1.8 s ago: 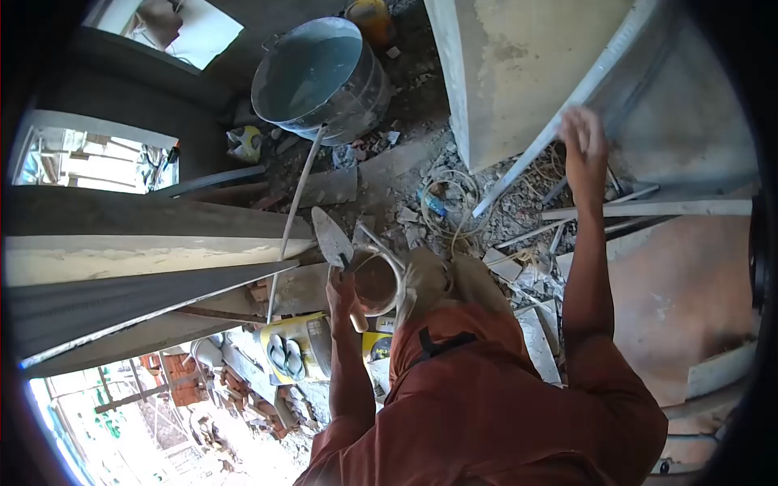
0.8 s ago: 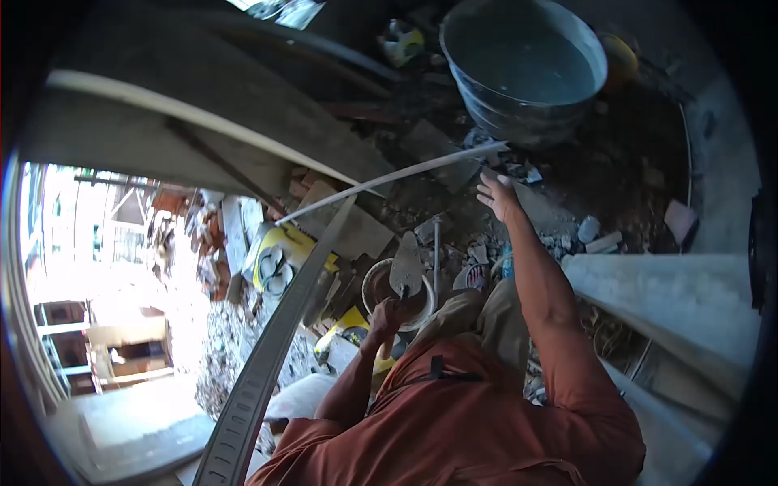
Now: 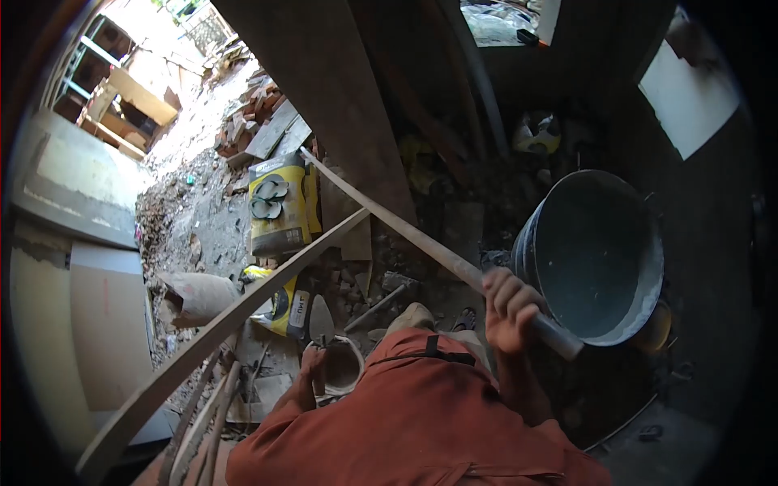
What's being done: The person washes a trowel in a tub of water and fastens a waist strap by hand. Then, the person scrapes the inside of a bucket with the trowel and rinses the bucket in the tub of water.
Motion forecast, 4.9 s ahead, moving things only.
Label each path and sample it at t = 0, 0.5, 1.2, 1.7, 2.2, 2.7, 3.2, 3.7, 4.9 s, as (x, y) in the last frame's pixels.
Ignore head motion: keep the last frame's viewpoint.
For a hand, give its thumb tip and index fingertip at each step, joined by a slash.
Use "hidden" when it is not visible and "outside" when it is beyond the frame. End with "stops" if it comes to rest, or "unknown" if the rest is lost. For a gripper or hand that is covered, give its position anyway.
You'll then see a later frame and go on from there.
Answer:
trowel with wooden handle: (321, 330) (356, 314) (354, 322) (379, 308) (403, 293) (408, 279) (412, 264) (417, 250) (662, 226)
small cement-stained bucket: (336, 364) (392, 338) (378, 348) (397, 336) (415, 323) (415, 302) (416, 281) (416, 259) (614, 270)
long thin grey pole: (419, 239) (407, 262) (546, 219) (617, 170) (669, 127) outside (388, 80) stops
left hand: (327, 349)/(321, 354) (370, 332)/(369, 340) (369, 338)/(368, 342) unknown

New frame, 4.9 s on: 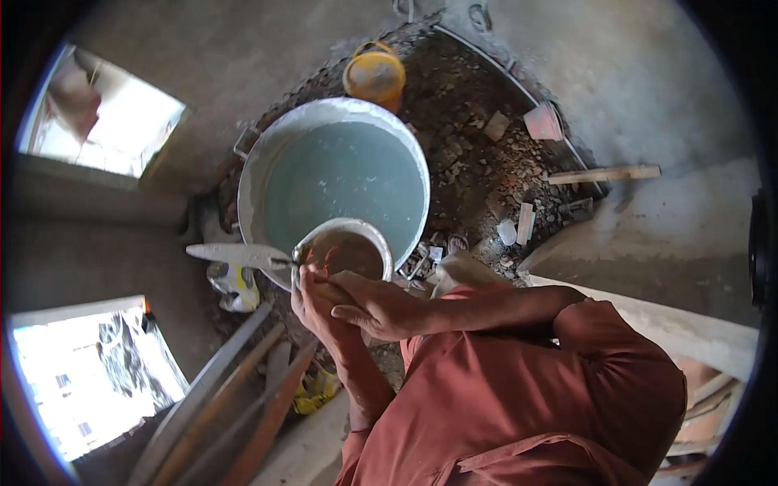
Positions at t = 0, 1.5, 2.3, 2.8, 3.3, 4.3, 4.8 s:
trowel with wooden handle: (261, 258) (472, 76) (432, 81) (340, 167) (370, 201) (383, 198) (360, 203)
small cement-stained bucket: (344, 258) (473, 101) (424, 110) stops
left hand: (301, 272)/(317, 274) (490, 195)/(473, 198) (507, 164)/(501, 179) (514, 181)/(516, 191) (511, 189)/(514, 196) (378, 207)/(381, 208) (367, 206)/(372, 202)
right hand: (338, 312)/(331, 281) (478, 101)/(482, 104) (457, 98)/(457, 94) (364, 177)/(366, 171) (379, 195)/(375, 190) (374, 201)/(377, 201) (364, 201)/(364, 203)

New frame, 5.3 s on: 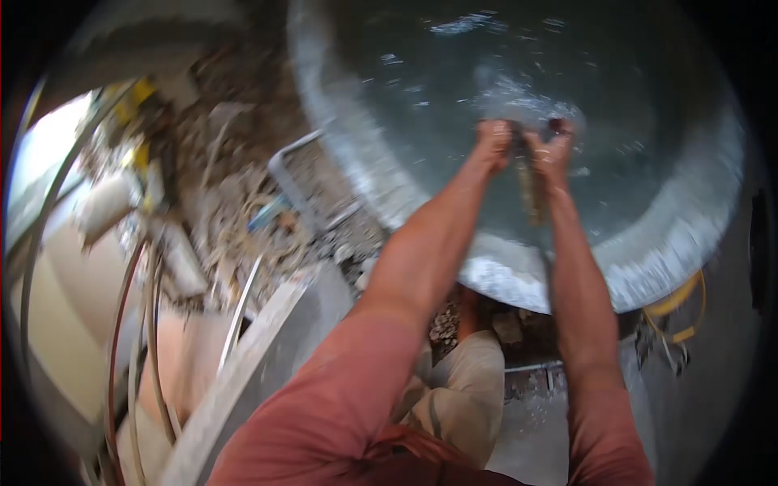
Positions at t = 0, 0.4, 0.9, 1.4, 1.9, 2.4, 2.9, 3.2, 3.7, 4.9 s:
trowel with wooden handle: (520, 128) (520, 104) (507, 163) (589, 100) (554, 131) (674, 203) (624, 161) (542, 99) (531, 139) (592, 296)
left hand: (511, 103)/(520, 111) (526, 106)/(532, 113) (509, 114)/(513, 119) (545, 116)/(562, 140) (517, 120)/(529, 126) (616, 160)/(603, 157) (528, 102)/(527, 116) (532, 113)/(524, 110) (507, 128)/(509, 136) (479, 206)/(456, 220)
right hand: (522, 129)/(542, 118) (534, 114)/(535, 108) (513, 143)/(514, 150) (564, 154)/(577, 154) (548, 187)/(560, 173) (659, 228)/(637, 214) (591, 196)/(599, 187) (540, 141)/(535, 143) (543, 140)/(529, 154) (567, 306)/(569, 304)

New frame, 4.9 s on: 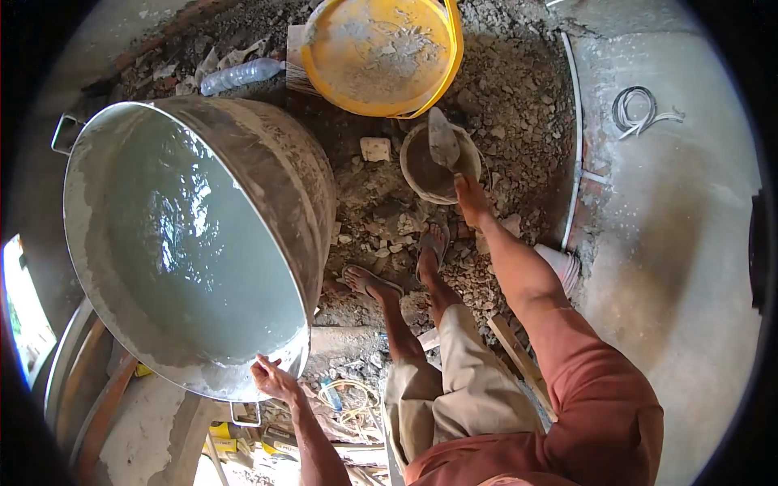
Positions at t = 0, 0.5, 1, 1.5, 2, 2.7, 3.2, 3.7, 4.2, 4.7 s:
left hand: (257, 356)/(269, 365) (239, 418)/(234, 407) outside outside outside/(303, 483) unknown
right hand: (454, 187)/(460, 176) (593, 168)/(563, 141) (630, 226)/(630, 187) unknown

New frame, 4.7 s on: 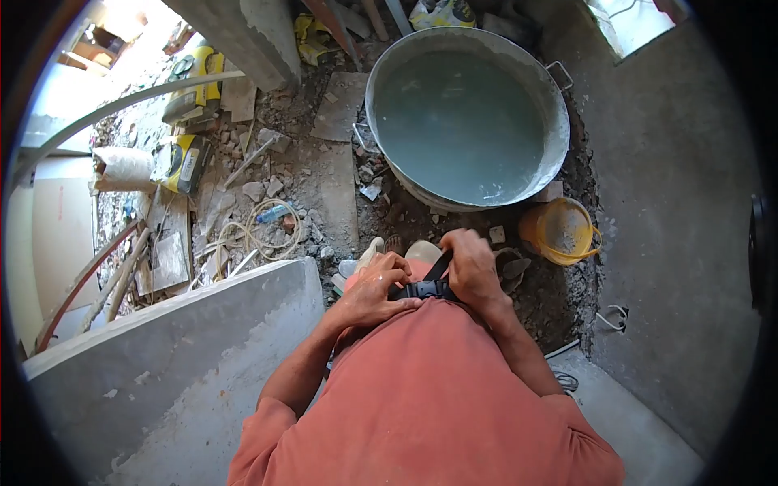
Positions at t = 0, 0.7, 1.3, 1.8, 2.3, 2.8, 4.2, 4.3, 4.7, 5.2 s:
left hand: (417, 306)/(407, 286) (401, 299)/(393, 282) (337, 327)/(339, 325) (354, 336)/(354, 346) (381, 355)/(381, 363) (389, 349)/(386, 354) (374, 349)/(369, 357) (370, 332)/(372, 340) (395, 312)/(381, 316) (428, 335)/(429, 317)
right hand: (455, 257)/(448, 247) (553, 244)/(555, 242) (468, 388)/(462, 380) (460, 426)/(462, 416) (489, 454)/(483, 446) (497, 421)/(499, 412) (485, 374)/(486, 377) (487, 370)/(484, 374) (503, 337)/(489, 329) (468, 328)/(477, 331)

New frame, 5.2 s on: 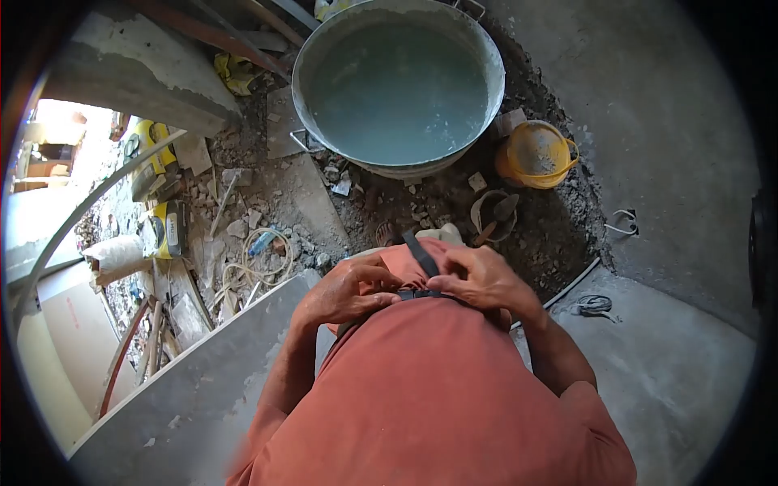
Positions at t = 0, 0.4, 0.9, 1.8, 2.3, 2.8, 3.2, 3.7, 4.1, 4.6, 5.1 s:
left hand: (397, 300)/(397, 282) (380, 295)/(382, 272) (369, 261)/(374, 271) (363, 276)/(367, 258) (361, 270)/(363, 255) (351, 264)/(353, 254) (238, 248)/(248, 238) (368, 223)/(390, 227) (388, 241)/(397, 248) (380, 234)/(372, 248) (380, 222)/(368, 236)
right hand: (439, 280)/(453, 281) (407, 229)/(406, 232) (424, 248)/(438, 215) (408, 258)/(403, 252) (377, 265)/(375, 254) (385, 245)/(388, 243) (466, 201)/(462, 192) (378, 224)/(376, 191) (359, 181)/(330, 153) (399, 202)/(398, 174) (403, 249)/(404, 229)

